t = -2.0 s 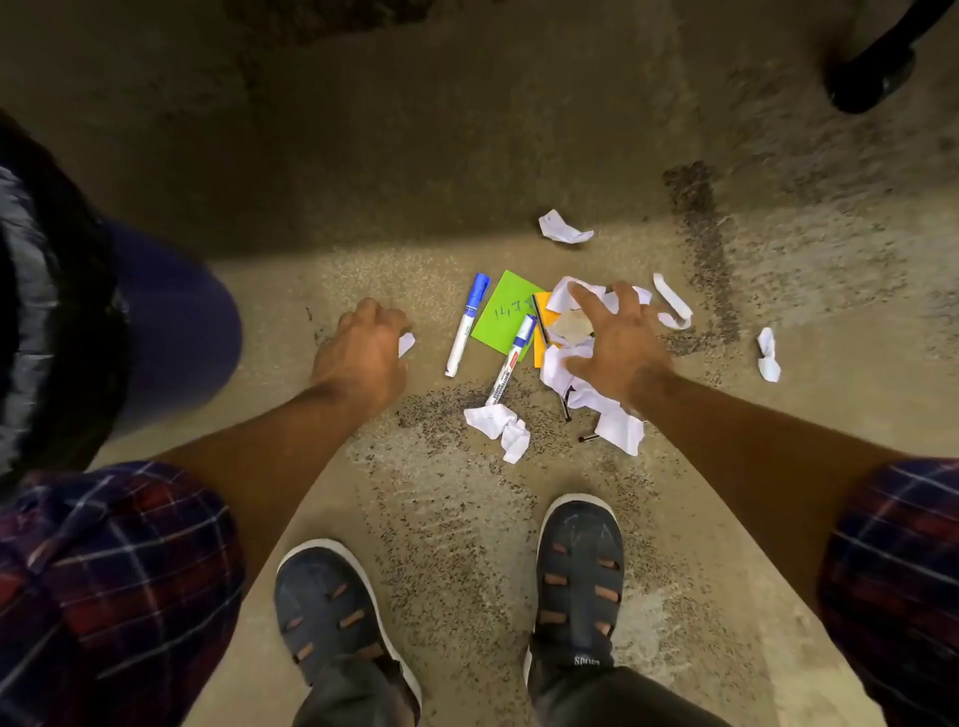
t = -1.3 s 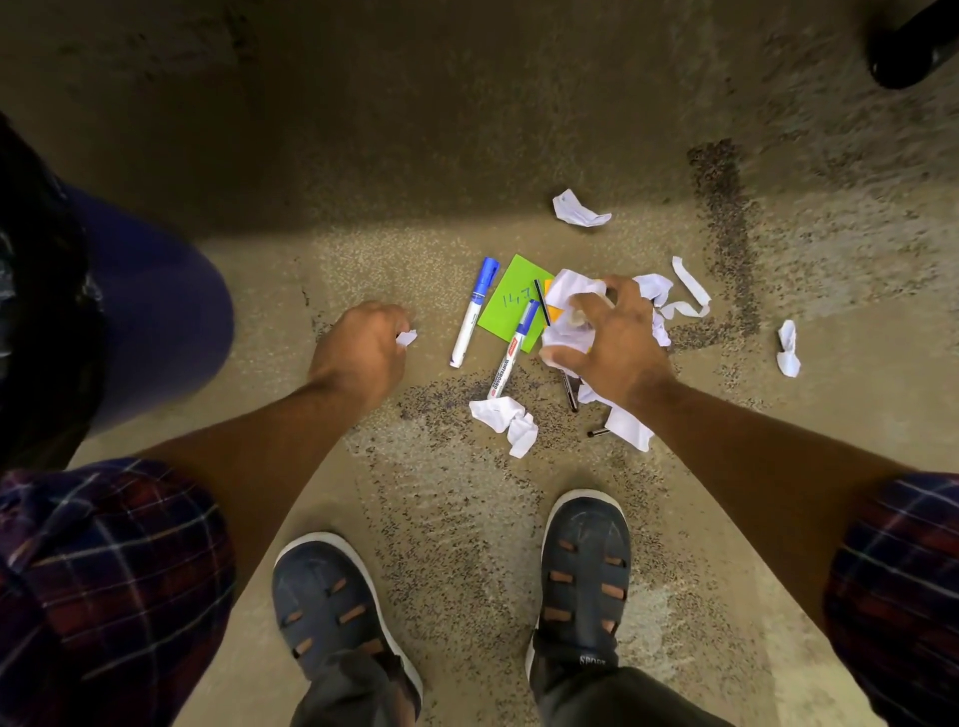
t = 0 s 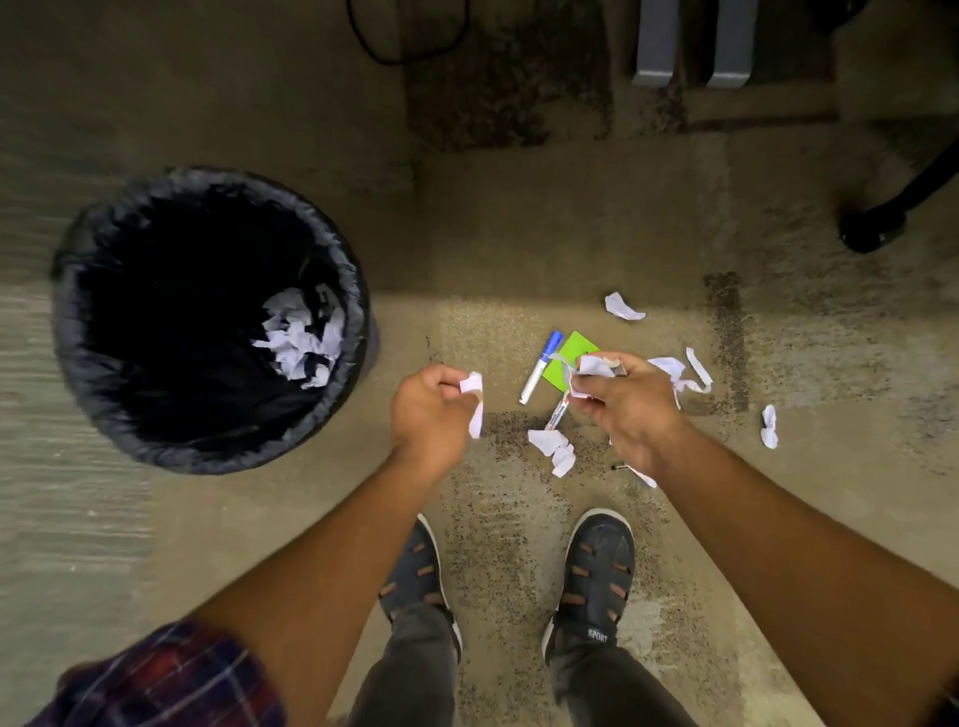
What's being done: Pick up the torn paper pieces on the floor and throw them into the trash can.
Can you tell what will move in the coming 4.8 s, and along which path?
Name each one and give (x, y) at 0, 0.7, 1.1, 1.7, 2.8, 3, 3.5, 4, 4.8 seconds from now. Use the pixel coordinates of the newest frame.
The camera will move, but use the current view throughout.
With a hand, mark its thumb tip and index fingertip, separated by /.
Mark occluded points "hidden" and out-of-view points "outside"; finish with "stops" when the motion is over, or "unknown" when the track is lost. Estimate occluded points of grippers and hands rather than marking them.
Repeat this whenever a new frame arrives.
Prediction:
small white paper scrap: (474, 402) (223, 353) hidden hidden hidden hidden hidden hidden hidden
bunch of torn white paper: (593, 370) (260, 315) hidden hidden hidden hidden hidden hidden hidden
crumpled white paper scrap: (553, 448) (553, 448) (553, 448) (553, 448) (552, 450) (543, 449) (518, 435) (356, 370) hidden
large torn white paper pieces: (641, 475) (641, 475) (641, 475) (641, 475) (617, 431) (618, 431) (638, 422) (445, 346) hidden
left hand: (473, 393)/(472, 384) (203, 358)/(198, 343) (220, 320)/(206, 299) (528, 417)/(514, 377) (542, 451)/(540, 432) (539, 453)/(541, 434) (525, 446)/(520, 439) (369, 376)/(369, 397) (185, 363)/(188, 355)
right hand: (571, 385)/(582, 364) (271, 334)/(289, 300) (329, 322)/(336, 295) (616, 467)/(648, 432) (636, 452)/(624, 430) (624, 456)/(623, 442) (622, 441)/(629, 436) (443, 379)/(451, 376) (274, 353)/(290, 318)

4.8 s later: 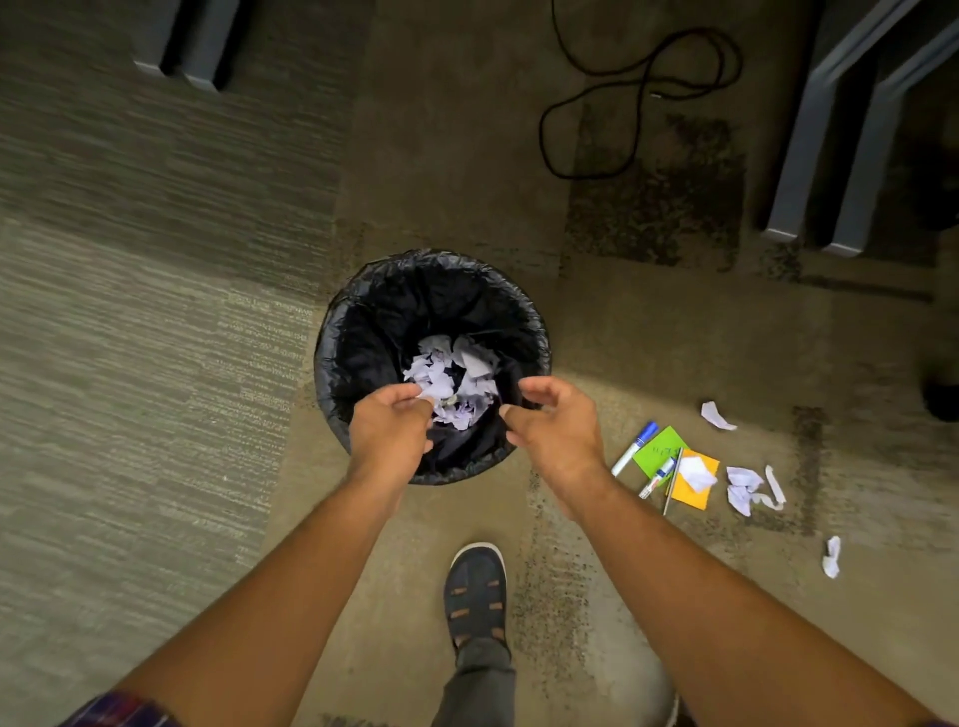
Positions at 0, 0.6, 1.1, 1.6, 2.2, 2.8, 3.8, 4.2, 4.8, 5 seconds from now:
flat white paper scrap: (697, 474) (697, 474) (697, 474) (700, 476) (702, 481) (719, 458) (695, 472) (621, 449) (449, 391) hidden
narrow twisted white paper scrap: (832, 556) (832, 556) (832, 556) (834, 546) (786, 496) (741, 474) (789, 489) (681, 449) (494, 380) hidden
cluster of white paper scraps and strip: (751, 489) (751, 489) (751, 489) (751, 489) (751, 489) (731, 486) (774, 486) (667, 447) (492, 385) hidden
curled white paper scrap: (716, 417) (716, 417) (716, 417) (716, 417) (716, 417) (722, 418) (681, 473) (619, 458) (443, 397) hidden
left hand: (425, 397)/(419, 389) (660, 508)/(650, 481) (762, 516)/(750, 485) (702, 484)/(698, 457) (701, 480)/(698, 459) (719, 446)/(720, 445) (691, 486)/(683, 464) (624, 469)/(623, 445) (457, 409)/(434, 389) (451, 407)/(433, 393)
right hand: (504, 409)/(519, 386) (750, 532)/(760, 493) (897, 578)/(911, 553) (828, 554)/(845, 549) (785, 501)/(785, 485) (746, 510)/(735, 467) (774, 490)/(776, 482) (669, 459)/(671, 443) (492, 397)/(492, 362) (504, 399)/(499, 360)

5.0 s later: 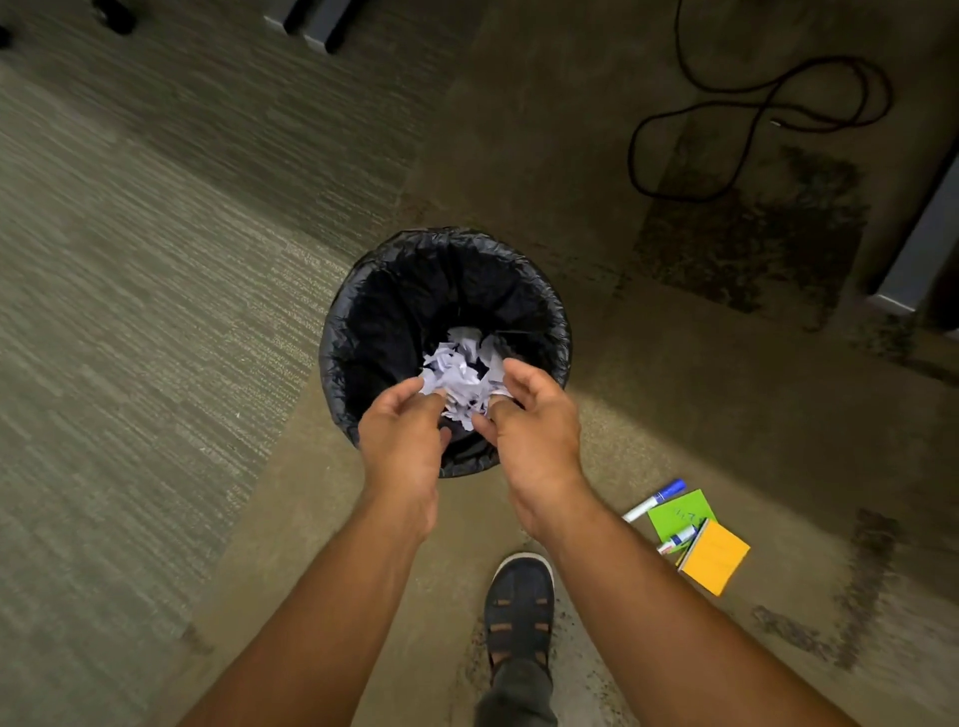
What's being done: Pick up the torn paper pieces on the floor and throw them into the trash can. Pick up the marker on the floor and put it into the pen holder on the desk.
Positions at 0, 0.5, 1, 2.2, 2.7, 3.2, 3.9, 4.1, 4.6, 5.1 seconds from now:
white marker with blue cap: (653, 501) (653, 501) (653, 501) (755, 556) outside hidden hidden hidden hidden hidden
labelled white marker with blue cap: (677, 540) (677, 540) (677, 540) (802, 573) outside hidden hidden hidden hidden hidden
left hand: (438, 395)/(425, 376) (604, 440)/(611, 419) (654, 492)/(661, 479) (754, 582)/(756, 559) outside unknown
right hand: (497, 402)/(504, 359) (631, 480)/(636, 463) (675, 553)/(688, 557) (778, 567)/(800, 565) outside unknown

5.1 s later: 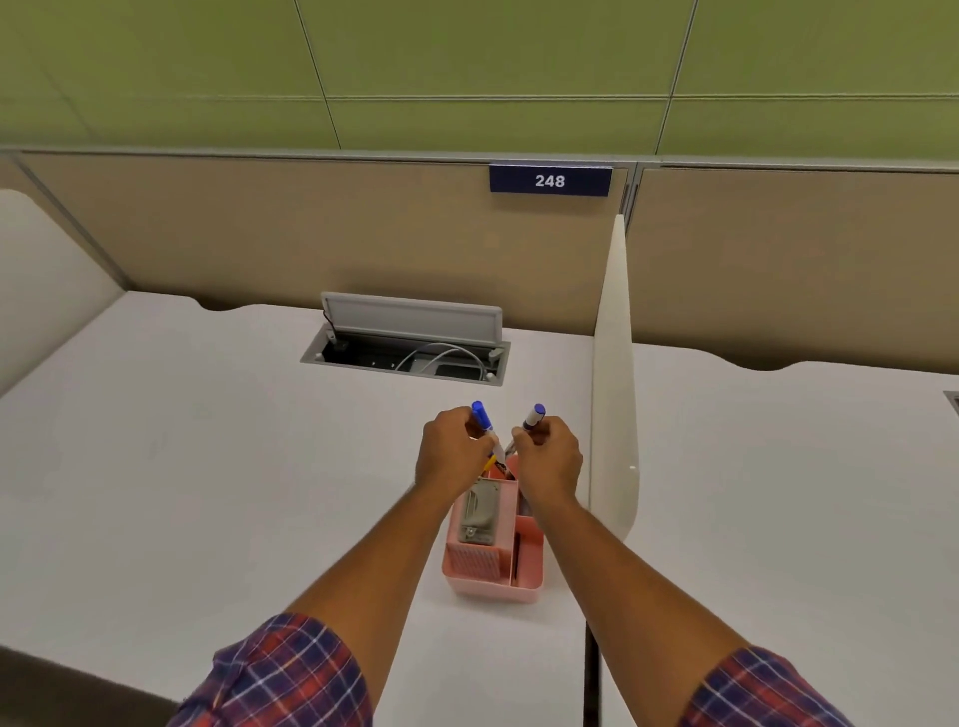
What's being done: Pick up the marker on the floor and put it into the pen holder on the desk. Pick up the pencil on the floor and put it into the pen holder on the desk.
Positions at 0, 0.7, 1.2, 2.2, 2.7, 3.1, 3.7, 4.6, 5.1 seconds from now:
white marker with blue cap: (489, 430) (499, 453) stops
labelled white marker with blue cap: (524, 429) (516, 446) (515, 456) stops
left hand: (491, 436)/(482, 427) (500, 460)/(496, 452) (496, 473)/(485, 449) outside outside outside outside outside outside
right hand: (519, 430)/(527, 426) (513, 457)/(515, 454) (520, 474)/(525, 465) outside outside outside outside outside outside

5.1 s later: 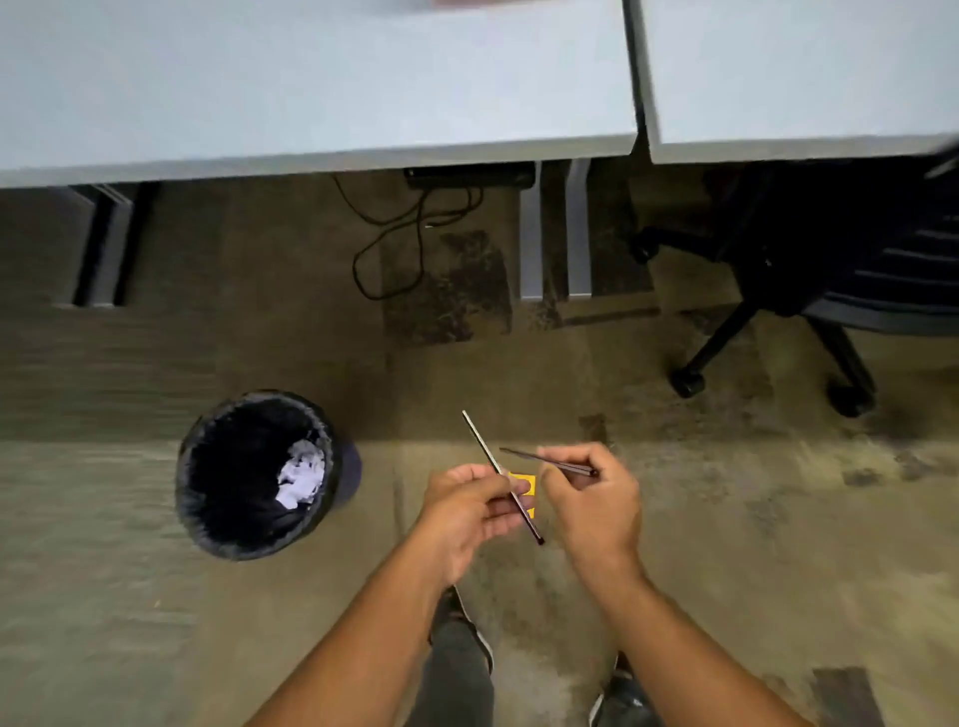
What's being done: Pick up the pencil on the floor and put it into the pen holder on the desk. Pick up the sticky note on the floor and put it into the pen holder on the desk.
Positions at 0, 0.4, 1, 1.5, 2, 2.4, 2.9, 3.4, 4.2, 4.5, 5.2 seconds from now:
black and silver striped pencil: (502, 477) (414, 401) (185, 261) outside outside outside outside outside outside stops
black and silver striped pencil: (550, 460) (461, 391) (199, 277) outside outside outside outside outside outside stops
left hand: (516, 489)/(510, 482) (429, 402)/(446, 398) (123, 226)/(166, 249) outside outside outside outside outside outside (259, 14)/outside (391, 455)/(366, 405)
right hand: (548, 474)/(547, 459) (467, 410)/(476, 395) (207, 212)/(198, 180) outside outside outside outside outside outside outside (538, 462)/(574, 394)

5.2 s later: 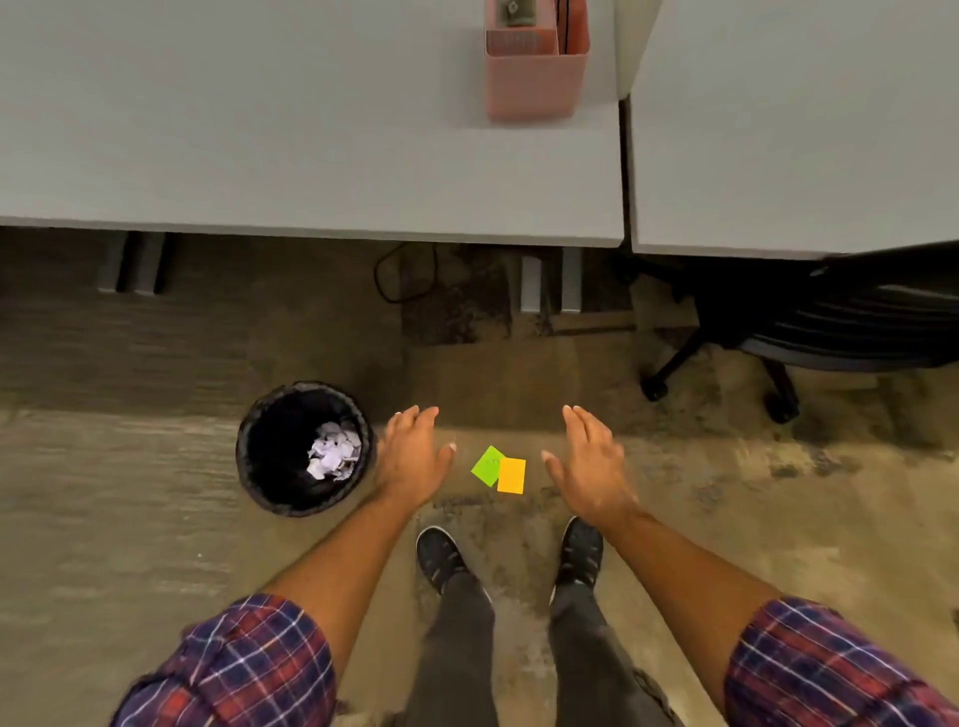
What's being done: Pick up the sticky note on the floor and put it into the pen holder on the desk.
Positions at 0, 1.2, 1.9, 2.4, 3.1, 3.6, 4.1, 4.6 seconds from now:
green sticky note pad: (487, 466) (492, 462) hidden hidden (431, 336) hidden hidden hidden
orange sticky note pad: (511, 475) (510, 478) (501, 476) (496, 472) (448, 373) (433, 251) (505, 32) outside
left hand: (450, 446)/(430, 410) (489, 472)/(481, 460) (492, 475)/(491, 475) (489, 477)/(487, 474) (427, 379)/(435, 373) (406, 250)/(423, 238) (480, 21)/(482, 24) outside
right hand: (546, 454)/(571, 410) (515, 487)/(527, 479) (504, 489)/(510, 476) (509, 477)/(506, 476) (478, 373)/(471, 365) (473, 247)/(463, 234) (539, 10)/(540, 5) outside

